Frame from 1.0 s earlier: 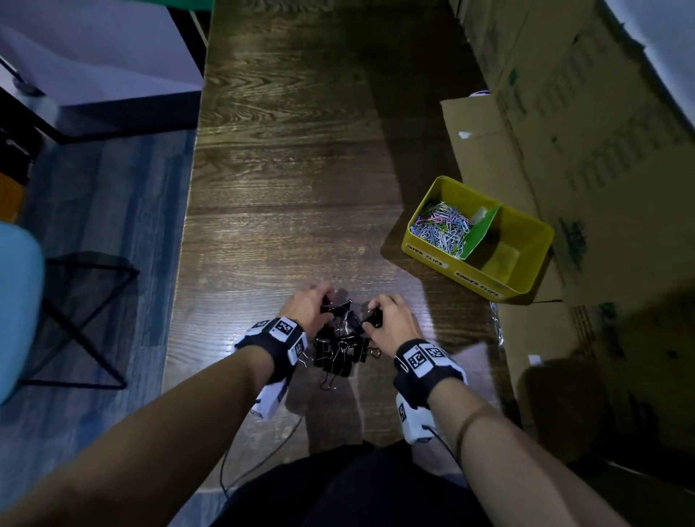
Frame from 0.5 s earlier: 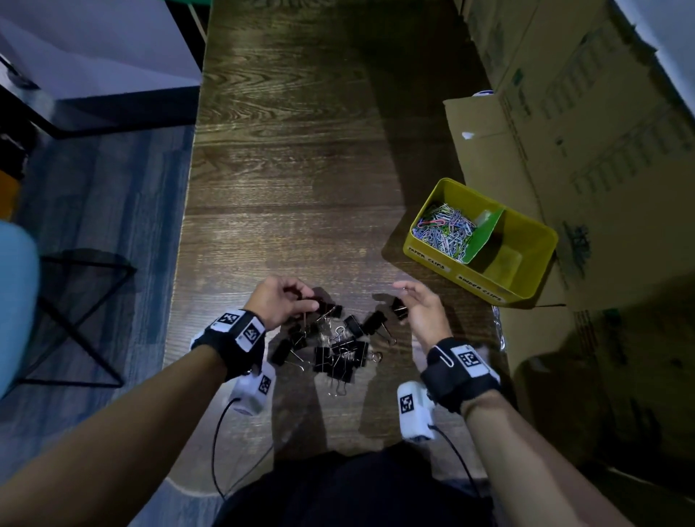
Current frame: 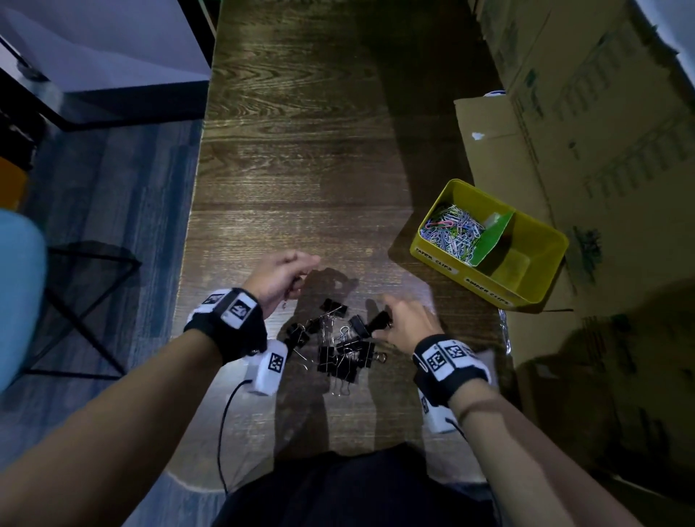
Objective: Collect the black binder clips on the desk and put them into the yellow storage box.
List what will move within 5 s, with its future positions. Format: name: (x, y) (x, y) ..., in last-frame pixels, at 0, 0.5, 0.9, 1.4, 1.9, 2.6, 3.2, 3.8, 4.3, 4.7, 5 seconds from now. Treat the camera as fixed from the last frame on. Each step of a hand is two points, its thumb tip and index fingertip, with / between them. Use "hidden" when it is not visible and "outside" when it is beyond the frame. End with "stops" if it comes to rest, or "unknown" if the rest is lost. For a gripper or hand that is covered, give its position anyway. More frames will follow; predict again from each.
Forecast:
yellow storage box: (489, 244) (489, 244) (489, 244) (489, 244) (489, 244) (425, 234) (350, 238) stops
bunch of black binder clips: (333, 308) (325, 298) (318, 291) (424, 262) hidden hidden hidden hidden hidden hidden hidden
bunch of black binder clips: (379, 322) (401, 313) (384, 314) (508, 274) hidden hidden hidden hidden hidden hidden hidden
bunch of black binder clips: hidden hidden hidden hidden hidden (299, 334) (302, 333) (281, 311) (322, 302) (286, 313) (329, 267)
bunch of black binder clips: hidden hidden hidden hidden hidden (362, 325) (362, 325) (393, 310) (356, 329) (387, 301) (414, 254)
left hand: (317, 261)/(317, 267) (355, 311)/(340, 295) (321, 274)/(334, 271) (442, 236)/(444, 246) (549, 225)/(527, 241) (304, 314)/(305, 294) (315, 340)/(312, 326) (290, 300)/(297, 284) (333, 309)/(329, 289) (298, 286)/(298, 288) (347, 238)/(352, 235)
right hand: (373, 336)/(375, 299) (391, 323)/(396, 311) (370, 324)/(365, 316) (508, 235)/(507, 242) (547, 247)/(555, 231) (478, 252)/(504, 210) (398, 310)/(391, 305) (393, 306)/(386, 296) (343, 339)/(347, 332) (387, 293)/(387, 302) (412, 238)/(410, 238)

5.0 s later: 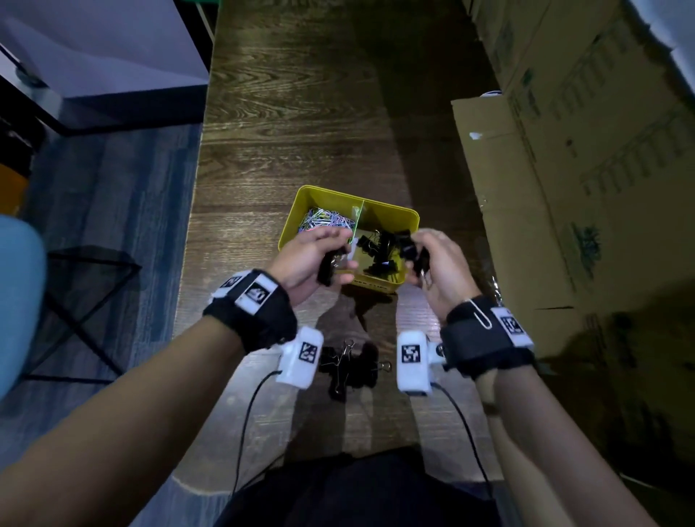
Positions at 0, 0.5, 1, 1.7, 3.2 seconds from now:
bunch of black binder clips: (289, 352) (289, 352) (294, 351) (275, 354) (314, 290)
bunch of black binder clips: (369, 366) (369, 366) (369, 366) (393, 351) (407, 280)
left hand: (347, 238)/(352, 235) (381, 210)/(386, 204) (298, 355)/(305, 323) (278, 362)/(275, 349) (308, 273)/(325, 269)
right hand: (412, 237)/(410, 237) (384, 222)/(390, 210) (366, 380)/(363, 339) (390, 339)/(379, 334) (403, 246)/(406, 254)

